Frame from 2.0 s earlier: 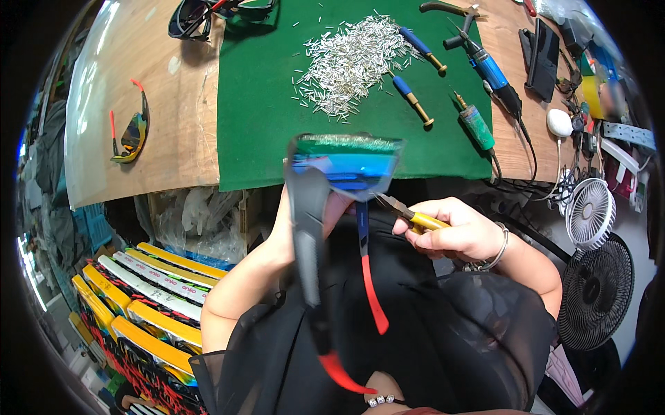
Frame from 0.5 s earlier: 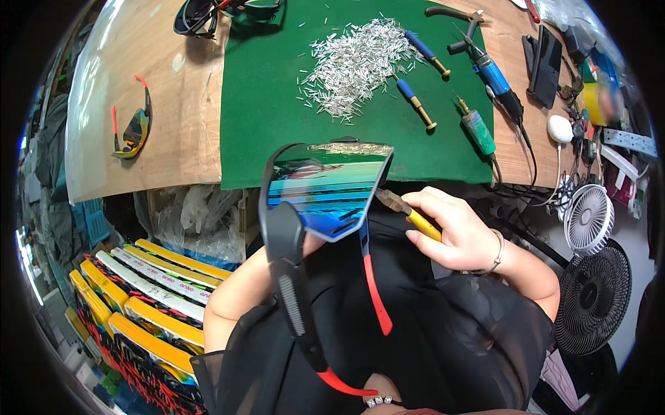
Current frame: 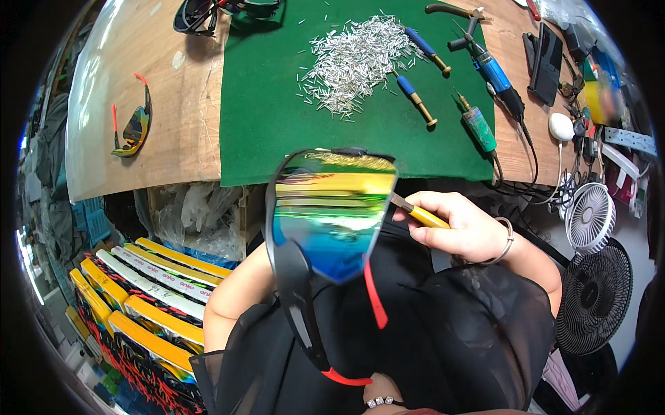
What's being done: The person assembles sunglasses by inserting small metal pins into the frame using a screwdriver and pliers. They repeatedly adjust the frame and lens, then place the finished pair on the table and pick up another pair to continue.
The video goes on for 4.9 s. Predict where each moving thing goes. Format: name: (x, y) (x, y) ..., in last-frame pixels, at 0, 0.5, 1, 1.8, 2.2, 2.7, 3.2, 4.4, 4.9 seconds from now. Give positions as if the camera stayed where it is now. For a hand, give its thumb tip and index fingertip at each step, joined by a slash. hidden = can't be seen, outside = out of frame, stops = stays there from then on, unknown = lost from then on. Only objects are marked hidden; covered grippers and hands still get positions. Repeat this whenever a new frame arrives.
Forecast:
black mirrored sunglasses with red tips: (330, 213) (308, 194) (311, 119) (404, 163) (390, 135) (377, 137) (345, 161) (339, 156) (337, 159)
yellow-handled pliers: (420, 213) (424, 209) (536, 134) stops
blue and brass hand screwdriver: (416, 100) (416, 100) (416, 100) (416, 100) (416, 100) (416, 100) (415, 96) (420, 116) (411, 84)
left hand: (349, 179)/(352, 168) (321, 159)/(322, 151) (365, 153)/(366, 140) (390, 186)/(396, 177) (365, 186)/(380, 173) (371, 179)/(383, 177) (382, 188)/(393, 202) stops
right hand: (415, 237)/(401, 222) (426, 226)/(417, 195) (532, 150)/(540, 133) (412, 181)/(411, 143) (391, 142)/(382, 131) (387, 142)/(379, 131) (414, 115)/(421, 84) (424, 122)/(417, 103) (419, 133)/(407, 112)

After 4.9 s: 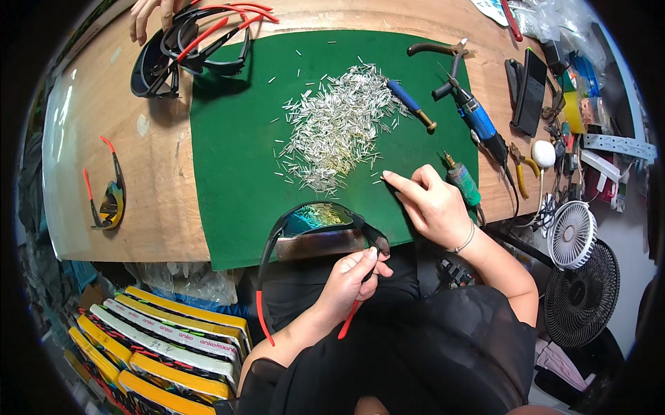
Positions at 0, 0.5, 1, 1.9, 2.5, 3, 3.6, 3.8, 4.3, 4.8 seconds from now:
black mirrored sunglasses with red tips: (322, 226) (325, 229) (326, 233) (322, 231) (320, 229) (334, 224) (333, 221) (342, 220) (341, 224) (314, 206)
blue and brass hand screwdriver: (395, 146) (382, 112) stops
green electric screwdriver: (463, 184) (458, 188) (452, 192) (416, 192) (412, 189) (413, 257) hidden hidden hidden (426, 243)
right hand: (404, 195)/(392, 175) (414, 140)/(404, 109) (439, 198)/(440, 171) (407, 205)/(392, 181) (404, 204)/(384, 181) (415, 263)/(396, 249) (404, 260)/(395, 243) (403, 260)/(394, 242) (403, 259)/(389, 240) (425, 247)/(397, 229)

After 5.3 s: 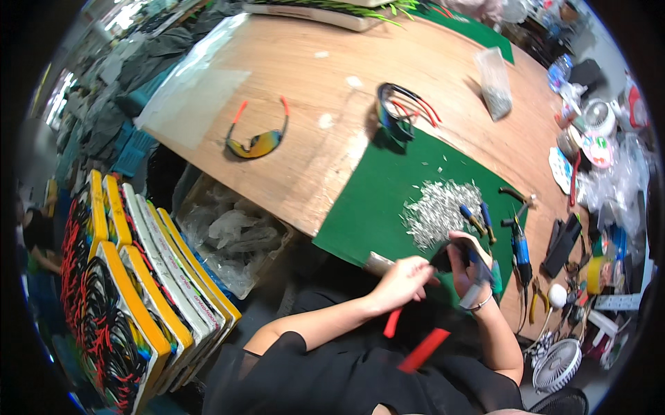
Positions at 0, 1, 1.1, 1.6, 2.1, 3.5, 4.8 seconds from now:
black mirrored sunglasses with red tips: (462, 272) (257, 120) (268, 129) (273, 138) (272, 130) stops
black mirrored sunglasses with red tips: (387, 109) (387, 109) (387, 109) (394, 106) (407, 178) (437, 262) (400, 251)
blue and brass hand screwdriver: (472, 219) (472, 219) (472, 219) (472, 219) (472, 219) (472, 219) (470, 280)
left hand: (428, 269)/(428, 273) (216, 96)/(226, 103) (233, 99)/(239, 111) (252, 113)/(241, 107) (397, 174)/(395, 152) (434, 244)/(436, 243) (418, 287)/(424, 301)
right hand: (450, 252)/(456, 235) (365, 204)/(360, 207) (379, 197)/(376, 198) (408, 112)/(412, 104) (425, 227)/(424, 211) (435, 309)/(438, 304) (471, 282)/(473, 276)

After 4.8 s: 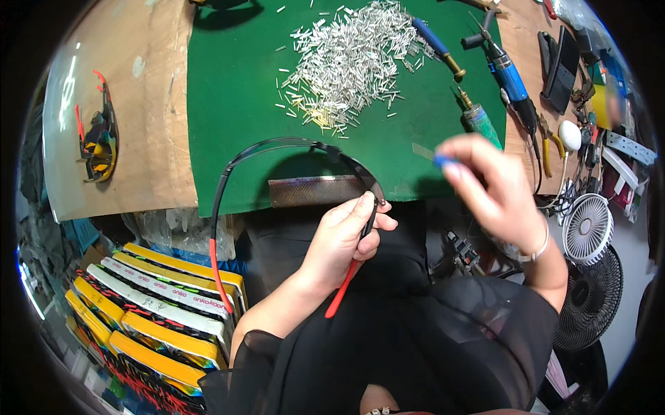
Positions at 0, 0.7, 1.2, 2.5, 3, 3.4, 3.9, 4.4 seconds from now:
black mirrored sunglasses with red tips: (306, 158) (325, 175) (336, 175) (292, 181) (306, 170) (298, 195) (265, 184) (369, 246)
blue and brass hand screwdriver: (445, 163) (413, 212) (410, 213) (439, 110) (421, 83) stops
blue and black electric drill: (510, 82) (510, 82) (510, 82) (510, 82) (501, 61) (444, 214) (427, 210) (429, 207)
left hand: (365, 193)/(386, 206) (376, 196)/(393, 216) (378, 194)/(392, 214) (364, 178)/(378, 195) (364, 166)/(379, 180) (359, 177)/(379, 194) (349, 185)/(372, 199) (351, 186)/(375, 188)
right hand: (447, 167)/(446, 152) (417, 220)/(417, 211) (422, 227)/(423, 214) (441, 134)/(438, 111) (504, 68)/(513, 60) (452, 235)/(451, 193) (430, 229)/(430, 193) (432, 228)/(435, 192)

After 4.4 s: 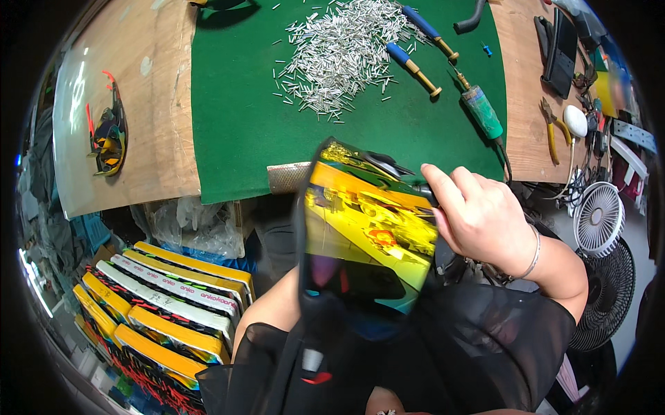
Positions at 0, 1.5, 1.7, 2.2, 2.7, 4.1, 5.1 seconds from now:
black mirrored sunglasses with red tips: (366, 228) (366, 217) (382, 223) (291, 186) (262, 125) (240, 197) (320, 166)
yellow-handled pliers: (554, 127) (554, 127) (554, 127) (554, 127) (557, 128) (438, 233) (540, 81)
blue and black electric drill: (430, 193) (437, 202) (472, 185) (504, 85) (516, 105) stops
left hand: (347, 169)/(372, 173) (365, 175)/(369, 161) (365, 203)/(369, 184) (359, 187)/(375, 194) (361, 158)/(380, 172) (273, 154)/(300, 154) (378, 182)/(389, 195)
right hand: (432, 212)/(433, 174) (432, 219)/(439, 185) (469, 198)/(476, 166) (506, 78)/(517, 67) (552, 129)/(558, 128) (444, 245)/(442, 219) (553, 82)/(552, 66)

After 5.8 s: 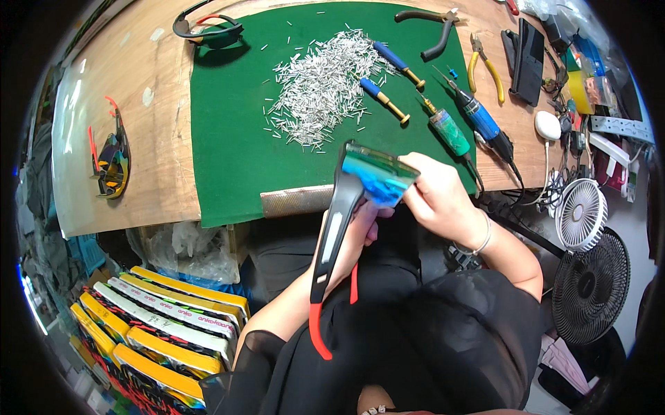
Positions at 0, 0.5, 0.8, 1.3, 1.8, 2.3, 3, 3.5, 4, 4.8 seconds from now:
black mirrored sunglasses with red tips: (374, 174) (385, 166) (348, 195) (325, 207) (354, 209) (325, 193) (317, 182) (322, 182) (330, 180) (331, 179)
green electric screwdriver: (449, 132) (449, 132) (449, 132) (423, 141) (408, 156) (416, 147) (418, 224) (411, 225) hidden hidden
left hand: (374, 203)/(381, 199) (370, 215)/(381, 203) (370, 212)/(381, 222) (356, 214)/(370, 220) (367, 214)/(381, 221) (365, 210)/(379, 217) (358, 203)/(377, 212) (360, 204)/(379, 213) (361, 204)/(379, 214) (361, 203)/(373, 225)
right hand: (395, 182)/(389, 165) (397, 183)/(390, 179) (390, 218)/(386, 192) (413, 152)/(411, 126) (404, 173)/(402, 135) (402, 157)/(390, 130) (421, 234)/(394, 213) (409, 230)/(389, 211) (403, 222)/(390, 205) (397, 224)/(383, 202)

